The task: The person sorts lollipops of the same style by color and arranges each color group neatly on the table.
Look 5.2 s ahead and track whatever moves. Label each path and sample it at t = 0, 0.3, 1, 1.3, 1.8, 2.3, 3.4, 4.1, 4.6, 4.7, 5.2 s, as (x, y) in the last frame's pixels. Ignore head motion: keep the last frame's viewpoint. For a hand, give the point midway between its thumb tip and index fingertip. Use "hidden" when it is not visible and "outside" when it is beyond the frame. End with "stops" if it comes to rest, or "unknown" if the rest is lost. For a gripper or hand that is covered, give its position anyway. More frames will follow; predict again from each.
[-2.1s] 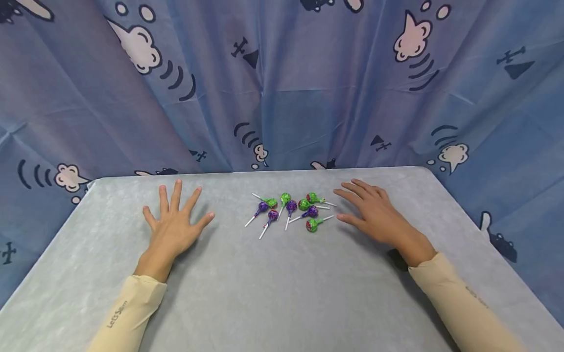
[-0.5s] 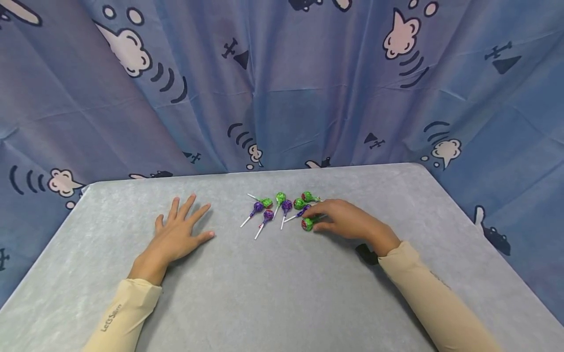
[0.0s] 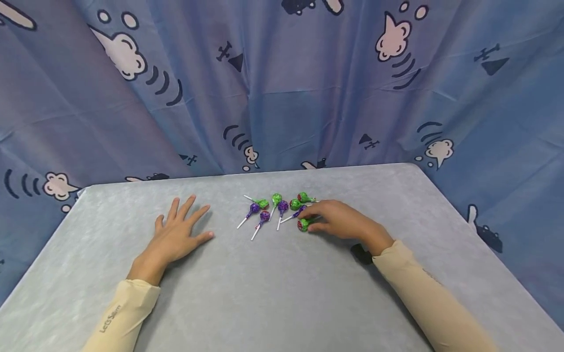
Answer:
green lollipop: (262, 203) (262, 203) (262, 203) (264, 205) (264, 200) (255, 195) (224, 208) (212, 221) (209, 225) stops
left hand: (222, 219) (236, 211) (274, 200) (278, 204) (278, 201) (269, 197) (238, 208) (226, 221) (220, 218) stops

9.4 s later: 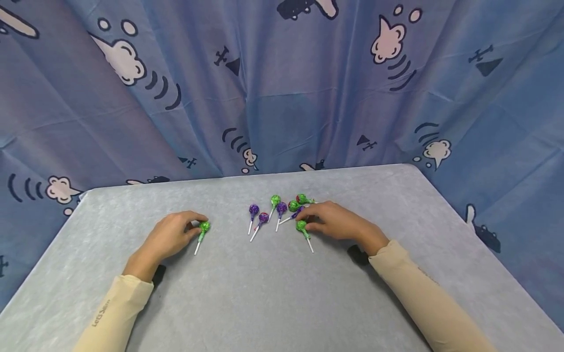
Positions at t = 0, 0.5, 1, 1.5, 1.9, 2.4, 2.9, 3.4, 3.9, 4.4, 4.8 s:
green lollipop: (303, 229) (300, 230) (282, 231) (267, 232) (255, 231) (235, 235) (228, 225) (222, 227) stops
purple lollipop: (254, 211) (254, 211) (254, 211) (254, 211) (247, 211) (241, 207) hidden hidden hidden hidden hidden
right hand: (309, 225) (306, 227) (289, 229) (274, 228) (261, 227) (242, 232) (236, 222) (231, 222) stops

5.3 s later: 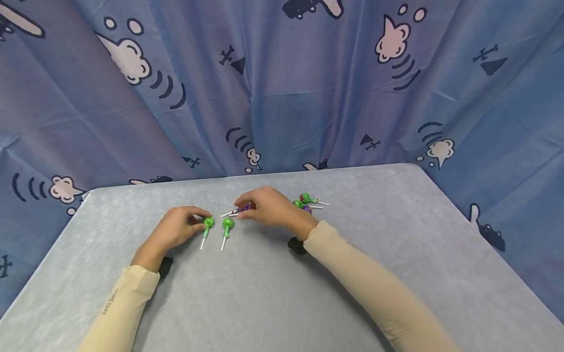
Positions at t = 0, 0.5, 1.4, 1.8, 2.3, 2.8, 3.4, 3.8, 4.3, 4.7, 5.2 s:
green lollipop: (308, 198) (308, 198) (308, 198) (306, 199) (306, 199) (307, 198) (312, 198) (314, 199) (319, 199) stops
right hand: (247, 212) (292, 196) (313, 195) (313, 198) (312, 199) (314, 199) (319, 196) (320, 193) (325, 193) stops

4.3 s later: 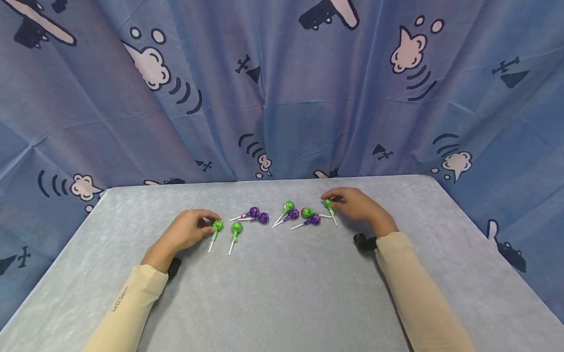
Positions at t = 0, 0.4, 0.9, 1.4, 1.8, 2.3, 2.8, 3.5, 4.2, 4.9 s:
green lollipop: (329, 206) (331, 206) (331, 207) (327, 208) (326, 208) (326, 207) (327, 204) (321, 201) (302, 203) (268, 207)
right hand: (335, 201) (337, 202) (339, 201) (339, 202) (335, 202) (335, 202) (336, 198) (331, 196) (311, 200) (278, 204)

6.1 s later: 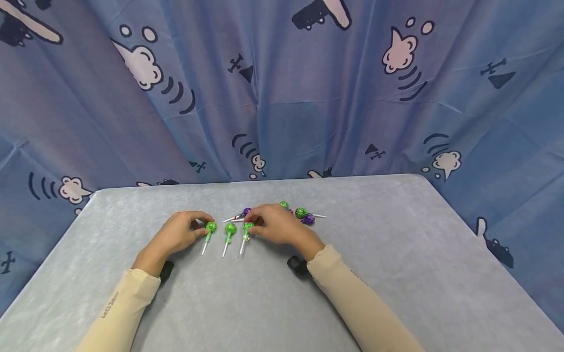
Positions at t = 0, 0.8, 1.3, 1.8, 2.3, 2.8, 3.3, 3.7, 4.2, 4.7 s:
right hand: (256, 227) (258, 230) (258, 230) (258, 229) (259, 229) (272, 214) (303, 205) (308, 210) (307, 209) (309, 205)

